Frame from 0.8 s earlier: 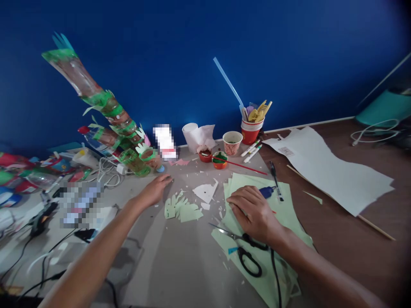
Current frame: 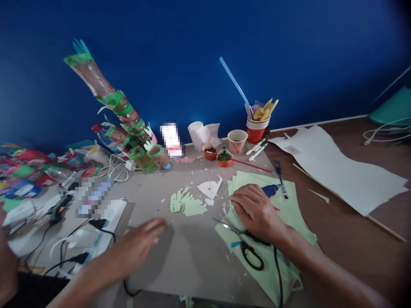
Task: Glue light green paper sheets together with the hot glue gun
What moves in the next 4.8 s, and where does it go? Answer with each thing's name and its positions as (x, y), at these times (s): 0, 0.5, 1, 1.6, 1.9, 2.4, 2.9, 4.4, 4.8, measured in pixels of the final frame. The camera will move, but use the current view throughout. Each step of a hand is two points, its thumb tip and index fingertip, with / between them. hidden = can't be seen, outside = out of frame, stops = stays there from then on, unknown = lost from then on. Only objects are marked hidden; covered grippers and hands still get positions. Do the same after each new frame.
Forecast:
black-handled scissors: (245, 241) (245, 241) (245, 241) (245, 241) (245, 241) (242, 237) (245, 237) (237, 212) (237, 212)
blue hot glue gun: (270, 192) (270, 192) (270, 192) (270, 192) (270, 192) (270, 192) (270, 192) (270, 192) (262, 201)
left hand: (151, 241)/(165, 232) outside/(167, 302) outside (221, 301)/(244, 298) (225, 256)/(236, 243) (218, 282)/(227, 284) (209, 214)/(214, 208) (215, 258)/(219, 265) (221, 266)/(224, 272)
right hand: (235, 201)/(229, 202) (236, 200)/(230, 202) (237, 201)/(231, 202) (236, 197)/(231, 201) (237, 213)/(233, 212) (255, 252)/(256, 243) (260, 253)/(254, 242) (259, 226)/(261, 221) (267, 228)/(270, 212)

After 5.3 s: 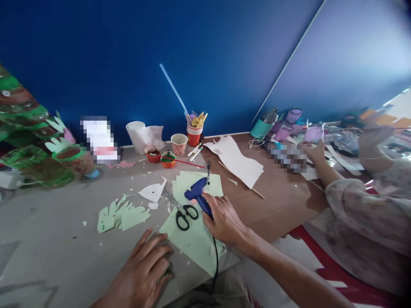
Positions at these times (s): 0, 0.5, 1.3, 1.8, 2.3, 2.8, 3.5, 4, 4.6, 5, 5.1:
black-handled scissors: (180, 210) (180, 210) (180, 210) (180, 210) (180, 210) (180, 210) (180, 210) (181, 211) (193, 189) (179, 180) (178, 178)
blue hot glue gun: (197, 192) (207, 188) (218, 188) (206, 191) stops
black and clear pen: (209, 173) (209, 173) (209, 173) (209, 173) (200, 164) (197, 161) stops
left hand: (168, 265)/(170, 272) (171, 265)/(173, 269) (185, 273)/(193, 253) (186, 274)/(192, 254) (184, 281)/(194, 253) (185, 278)/(196, 249) (193, 276)/(193, 254) (186, 256)/(187, 261) (183, 255)/(185, 263) (180, 252)/(182, 262) (180, 252)/(181, 262)
right hand: (206, 212)/(202, 196) (217, 212)/(212, 195) (226, 207)/(220, 193) (212, 181)/(211, 175) (204, 177)/(203, 168) (200, 168)/(201, 160) (187, 212)/(188, 208) (190, 213)/(185, 203) (198, 184)/(196, 183) (183, 173)/(178, 175) (183, 171)/(176, 173)

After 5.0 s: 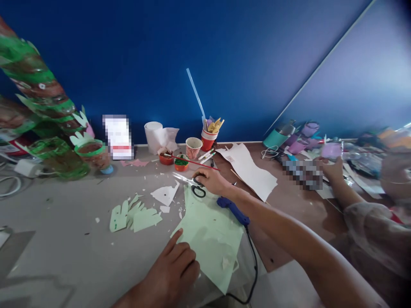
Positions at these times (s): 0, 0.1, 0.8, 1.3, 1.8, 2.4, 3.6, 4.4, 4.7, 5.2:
black-handled scissors: (193, 184) (191, 182) (187, 173) stops
triangular white paper piece: (165, 194) (165, 194) (165, 194) (165, 194) (177, 179) (173, 176) (169, 185) stops
thin red paintbrush: (201, 164) (201, 164) (190, 159) stops
left hand: (193, 262)/(194, 273) (193, 262)/(194, 273) (190, 260)/(193, 273) (196, 266)/(194, 273) (185, 253)/(193, 254) (189, 260)/(197, 263) (188, 262)/(195, 269) (186, 264)/(193, 269) (187, 261)/(192, 269) (188, 260)/(191, 270)
right hand: (198, 178)/(192, 179) (197, 176)/(190, 177) (198, 180)/(190, 174) (179, 184)/(179, 174) (188, 177)/(182, 175) (188, 172)/(184, 169) (175, 200)/(175, 199) (175, 192)/(175, 194) (172, 184)/(172, 186) (169, 180)/(169, 183)

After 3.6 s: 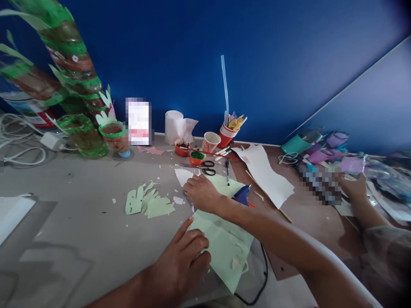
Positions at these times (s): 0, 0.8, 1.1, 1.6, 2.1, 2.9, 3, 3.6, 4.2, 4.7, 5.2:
right hand: (188, 192)/(188, 191) (189, 184)/(189, 186) (186, 176)/(185, 178) (184, 172)/(182, 174) (188, 179)/(188, 183) (185, 188)/(186, 188) (186, 188)/(188, 187) (186, 189)/(188, 190) (190, 186)/(191, 186) (184, 171)/(186, 171) (190, 173)/(188, 174)

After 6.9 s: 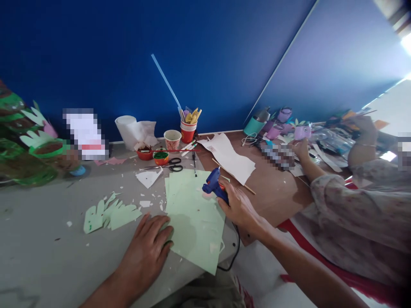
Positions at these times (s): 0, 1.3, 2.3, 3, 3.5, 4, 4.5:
blue hot glue gun: (214, 185) (211, 178) (204, 183) (205, 183) (207, 180) (209, 179) (213, 172)
stack of light green paper sheets: (195, 216) (192, 199) (192, 203) (195, 200) (162, 232) (144, 193) (162, 172)
left hand: (168, 238)/(173, 231) (183, 217)/(185, 201) (178, 185)/(170, 184) (196, 188)/(186, 188) (156, 219)/(149, 212) (133, 202)/(127, 194) (146, 188)/(136, 181)
right hand: (220, 197)/(218, 181) (216, 190)/(216, 175) (209, 196)/(206, 181) (209, 195)/(206, 181) (212, 191)/(210, 179) (212, 187)/(214, 178) (190, 170)/(184, 163)

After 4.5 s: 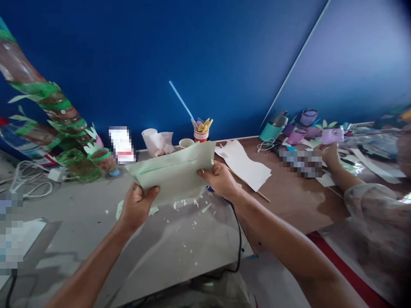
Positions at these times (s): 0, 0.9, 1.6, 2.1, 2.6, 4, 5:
stack of light green paper sheets: (175, 174) (181, 180) (180, 184) (173, 182) (158, 186) (186, 194) (188, 180)
left hand: (161, 186)/(154, 180) (165, 183)/(160, 178) (164, 185)/(161, 184) (154, 191)/(155, 187) (143, 196)/(142, 195) (152, 193)/(155, 198) (172, 184)/(169, 180)
right hand: (196, 171)/(192, 166) (198, 182)/(195, 177) (201, 184)/(198, 184) (198, 179)/(191, 176) (186, 188)/(188, 178) (199, 188)/(197, 184) (208, 184)/(205, 174)

